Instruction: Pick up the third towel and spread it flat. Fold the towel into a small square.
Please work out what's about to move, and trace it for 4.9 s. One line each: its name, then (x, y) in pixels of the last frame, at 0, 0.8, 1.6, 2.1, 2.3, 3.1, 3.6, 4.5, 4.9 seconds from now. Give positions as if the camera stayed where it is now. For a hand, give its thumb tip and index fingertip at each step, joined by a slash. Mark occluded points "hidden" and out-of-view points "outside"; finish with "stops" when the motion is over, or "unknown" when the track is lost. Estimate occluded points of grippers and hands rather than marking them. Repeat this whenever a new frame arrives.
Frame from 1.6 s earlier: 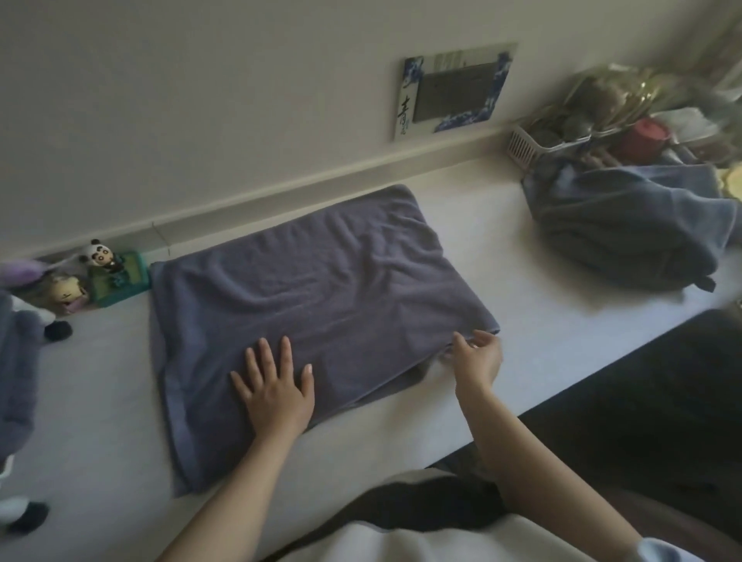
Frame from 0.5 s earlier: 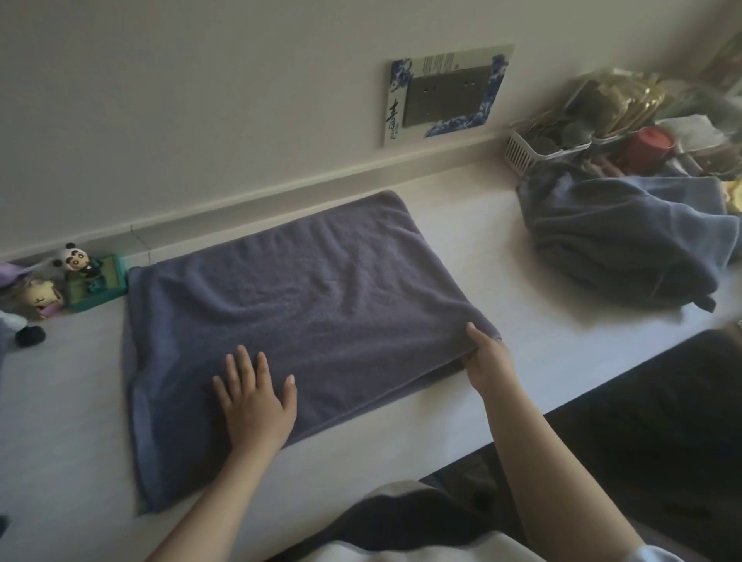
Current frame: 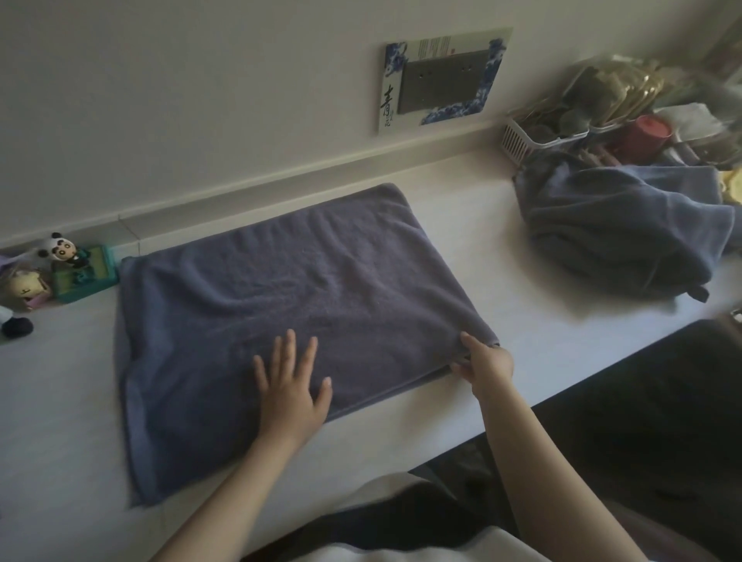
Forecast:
purple-gray towel: (290, 324) (300, 328) (322, 316) (328, 320) (330, 321) (383, 307) (388, 310) (380, 316) (396, 329)
left hand: (326, 379)/(309, 343) (392, 351)/(380, 343) (319, 315)/(291, 295) (236, 343)/(211, 326) (220, 355)/(194, 333) (261, 363)/(260, 358) (211, 343)/(204, 344) (269, 413)/(271, 393) (327, 391)/(316, 393)
right hand: (464, 332)/(473, 337) (496, 345)/(509, 344) (429, 304)/(434, 277) (353, 318)/(352, 293) (323, 326)/(325, 301) (334, 380)/(338, 343) (300, 414)/(309, 365) (296, 411)/(298, 410) (369, 402)/(366, 408)

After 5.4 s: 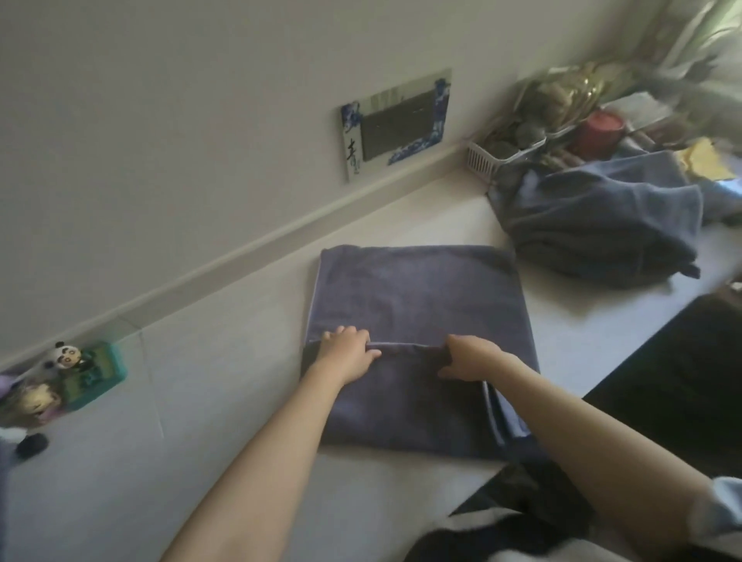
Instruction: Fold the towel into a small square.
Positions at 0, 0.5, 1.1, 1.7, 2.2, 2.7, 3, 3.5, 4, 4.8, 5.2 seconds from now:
purple-gray towel: (417, 348) (423, 338) (422, 335) (420, 341) (419, 344) (415, 358) (414, 344) (411, 337) (406, 331) (403, 328) (414, 326)
left hand: (377, 346)/(364, 343) (367, 325)/(360, 328) (416, 381)/(402, 353) (400, 407)/(395, 390) (388, 418)/(395, 406) (404, 398)/(401, 403) (380, 317)/(381, 322) (365, 302)/(353, 302) (390, 330)/(376, 306) (324, 326)/(294, 314) (327, 330)/(296, 342)
right hand: (439, 370)/(450, 348) (465, 337)/(474, 331) (449, 373)/(444, 357) (447, 399)/(445, 387) (439, 417)/(446, 419) (458, 395)/(460, 388) (455, 330)/(460, 309) (432, 283)/(445, 280) (399, 319)/(394, 301) (431, 296)/(431, 275) (386, 311)/(397, 290)

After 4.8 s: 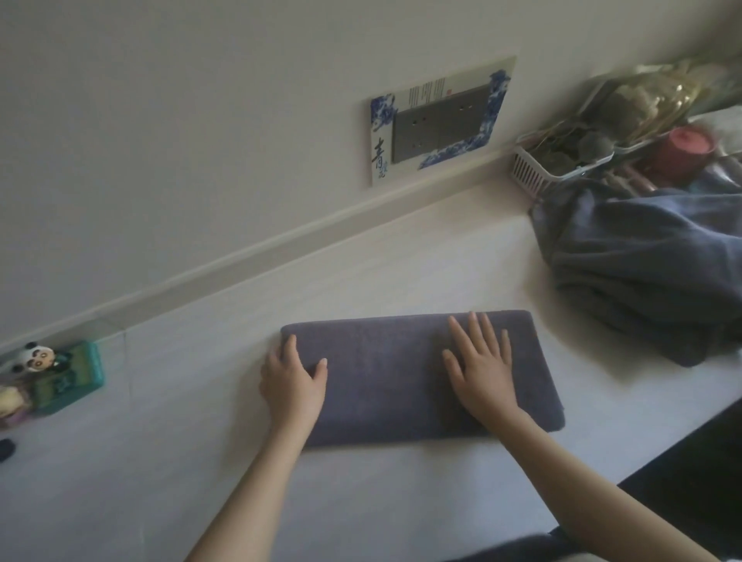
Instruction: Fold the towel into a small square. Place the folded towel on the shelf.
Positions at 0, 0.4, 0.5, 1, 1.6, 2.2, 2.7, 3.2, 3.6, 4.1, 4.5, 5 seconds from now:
purple-gray towel: (412, 377) (425, 378) (430, 374) (441, 389) (488, 355) (510, 369) (495, 367) (499, 372) (491, 378) (321, 419) (42, 518) outside
left hand: (321, 358)/(289, 339) (324, 366)/(288, 372) (324, 360)/(295, 368) (379, 348)/(354, 332) (551, 346)/(530, 333) (494, 345)/(481, 325) (491, 357)/(472, 326) (484, 349)/(464, 321) (463, 378)/(445, 386) (281, 448)/(282, 440) outside outside
right hand: (450, 348)/(452, 315) (393, 362)/(410, 332) (390, 364)/(409, 335) (468, 359)/(459, 342) (590, 340)/(543, 343) (547, 386)/(541, 346) (514, 351)/(506, 324) (529, 339)/(533, 310) (520, 367)/(531, 366) (361, 422)/(357, 394) (121, 515)/(82, 431) outside

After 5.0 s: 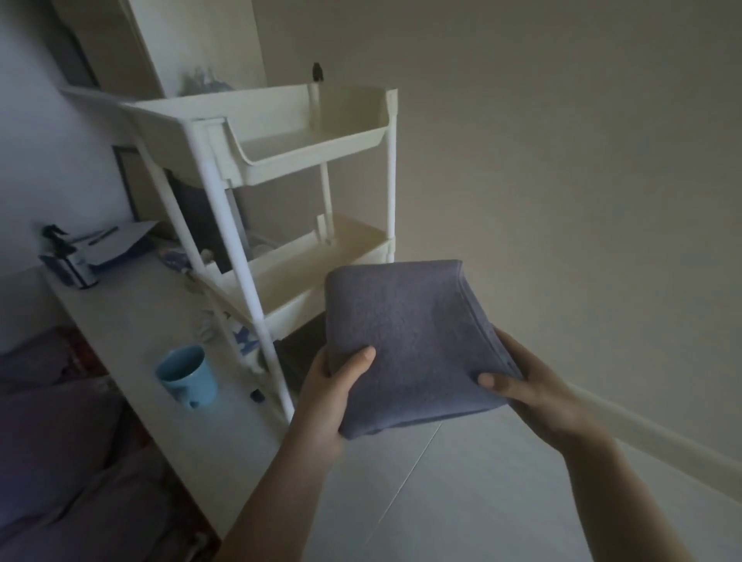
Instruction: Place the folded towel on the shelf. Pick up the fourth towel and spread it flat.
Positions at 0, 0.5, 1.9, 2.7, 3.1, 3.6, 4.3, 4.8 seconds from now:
purple-gray towel: (412, 344) (345, 239) (289, 234) hidden hidden hidden hidden hidden
left hand: (377, 353)/(356, 333) (317, 238)/(291, 240) (322, 251)/(300, 231) outside outside unknown
right hand: (477, 387)/(462, 328) (414, 226)/(412, 220) (369, 240)/(365, 227) outside unknown

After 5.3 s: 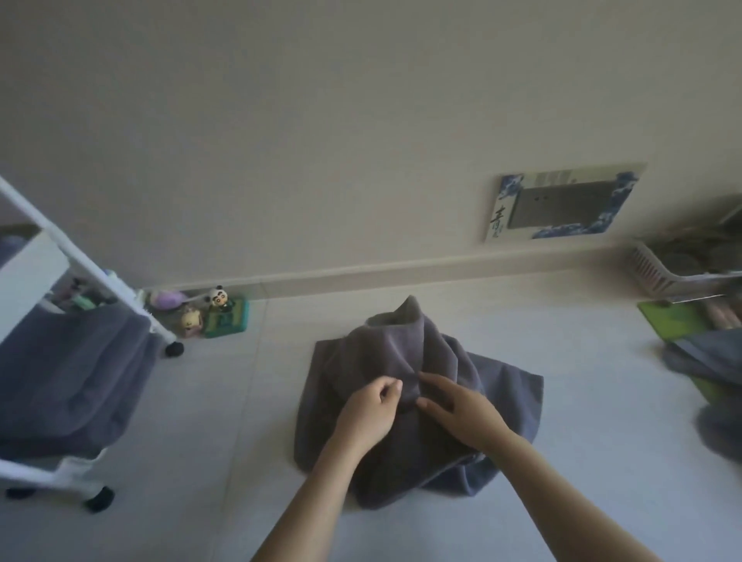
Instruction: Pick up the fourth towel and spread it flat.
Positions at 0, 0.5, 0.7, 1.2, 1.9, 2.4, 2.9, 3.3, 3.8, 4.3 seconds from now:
purple-gray towel: (412, 406) (417, 425) (416, 430) (406, 421) (404, 285) (335, 356) (348, 420) (362, 440) (362, 442) (332, 431)
left hand: (398, 378)/(398, 381) (398, 330)/(390, 317) (405, 342)/(396, 345) (356, 319)/(348, 331) (234, 209)/(216, 215) (26, 262)/(71, 272) (241, 339)/(236, 321) (279, 385)/(246, 368) (286, 362)/(268, 343) (385, 371)/(372, 350)
right hand: (414, 397)/(412, 372) (417, 347)/(414, 331) (411, 327)/(401, 317) (365, 299)/(382, 334) (463, 62)/(466, 113) (425, 209)/(430, 247) (361, 320)/(361, 301) (347, 379)/(352, 355) (366, 374)/(374, 344) (519, 382)/(536, 377)

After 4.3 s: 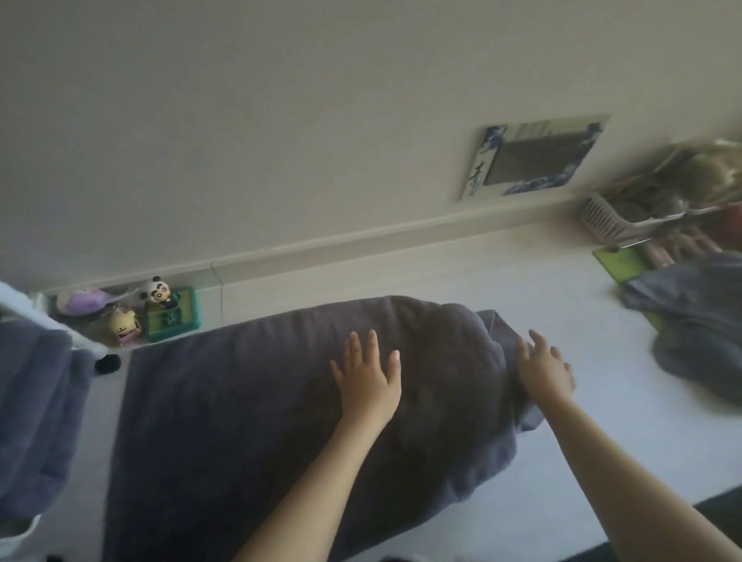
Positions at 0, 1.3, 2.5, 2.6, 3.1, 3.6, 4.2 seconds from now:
purple-gray towel: (319, 417) (416, 393) (638, 346) (680, 327) (731, 290) (725, 319) outside
left hand: (391, 350)/(367, 328) (434, 324)/(409, 299) outside/(703, 104) outside outside outside outside
right hand: (519, 339)/(529, 332) (654, 293)/(656, 300) outside outside outside outside outside

